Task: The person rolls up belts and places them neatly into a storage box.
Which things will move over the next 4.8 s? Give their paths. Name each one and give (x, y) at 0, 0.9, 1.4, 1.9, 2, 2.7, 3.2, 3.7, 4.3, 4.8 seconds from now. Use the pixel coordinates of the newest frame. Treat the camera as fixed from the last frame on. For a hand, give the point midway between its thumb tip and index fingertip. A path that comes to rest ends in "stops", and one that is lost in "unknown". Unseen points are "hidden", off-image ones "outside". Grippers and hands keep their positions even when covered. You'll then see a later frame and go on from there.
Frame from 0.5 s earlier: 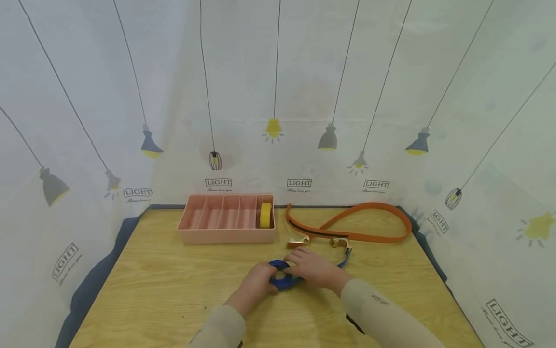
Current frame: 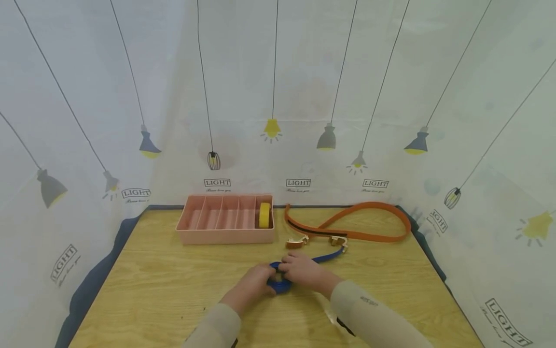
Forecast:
right hand: (289, 270) (283, 273) (284, 277) (286, 272) (285, 272) (288, 277) (286, 277) (287, 281) (285, 283) (282, 282)

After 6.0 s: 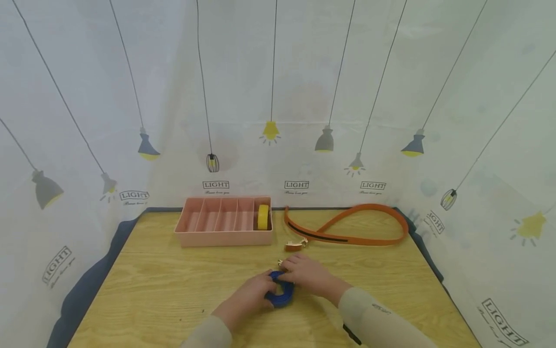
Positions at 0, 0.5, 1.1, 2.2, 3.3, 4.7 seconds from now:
blue belt: (280, 294) (277, 297) (275, 295) (274, 293) (247, 235) (247, 215)
left hand: (274, 294) (271, 295) (270, 285) (267, 284) (251, 244) (249, 218)
right hand: (285, 275) (285, 284) (283, 284) (283, 280) (255, 240) (260, 242)

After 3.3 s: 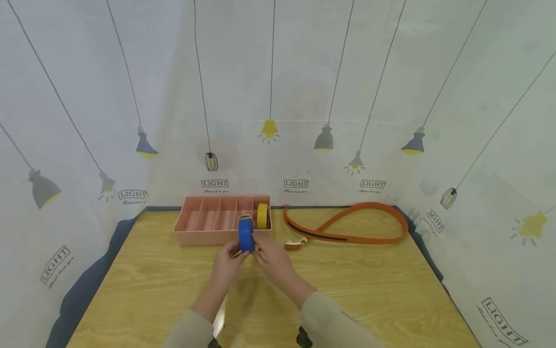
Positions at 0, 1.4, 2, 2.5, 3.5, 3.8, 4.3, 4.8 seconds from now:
blue belt: (246, 235) (246, 214) stops
left hand: (250, 243) (248, 217) (247, 219) (242, 216) (255, 227) (259, 236) (262, 247) (263, 248)
right hand: (254, 240) (259, 241) (259, 242) (259, 242) (280, 234) (297, 229) (300, 234) (308, 237)

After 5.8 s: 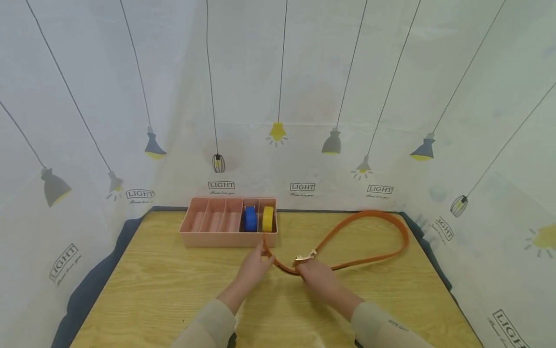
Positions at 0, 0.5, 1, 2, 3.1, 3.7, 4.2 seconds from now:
left hand: (271, 242) (262, 253) (260, 259) (272, 267) (273, 276) (279, 275) unknown
right hand: (300, 269) (289, 283) (287, 280) (277, 275) (285, 277) (282, 273) (284, 272)

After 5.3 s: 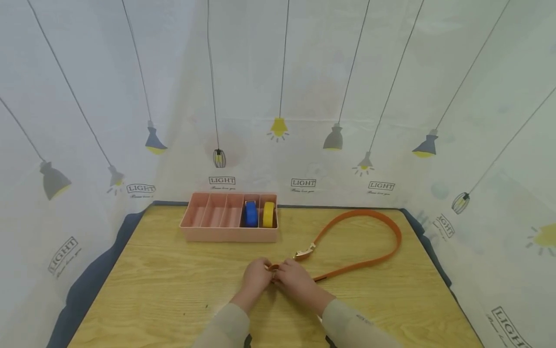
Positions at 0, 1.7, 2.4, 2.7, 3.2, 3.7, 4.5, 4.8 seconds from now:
left hand: (273, 266) (283, 275) (282, 280) (282, 287) (279, 283) (282, 285) (281, 296) (282, 297)
right hand: (275, 274) (281, 275) (288, 276) (289, 279) (287, 278) (280, 283) (287, 284) (287, 281)

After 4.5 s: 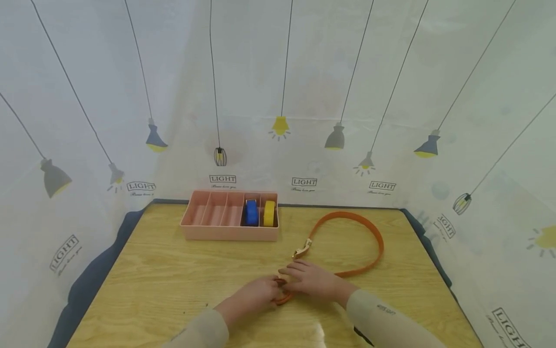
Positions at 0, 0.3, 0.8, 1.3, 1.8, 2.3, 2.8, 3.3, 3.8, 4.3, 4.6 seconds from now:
orange belt: (369, 268) (368, 262) (369, 261) (372, 259) (374, 257) (374, 253) (362, 246) (360, 245) (359, 245) (358, 245) (356, 243)
left hand: (281, 295) (282, 296) (277, 281) (282, 285) (283, 288) (279, 292) (278, 289) (285, 283) (287, 282) (280, 292) (279, 295)

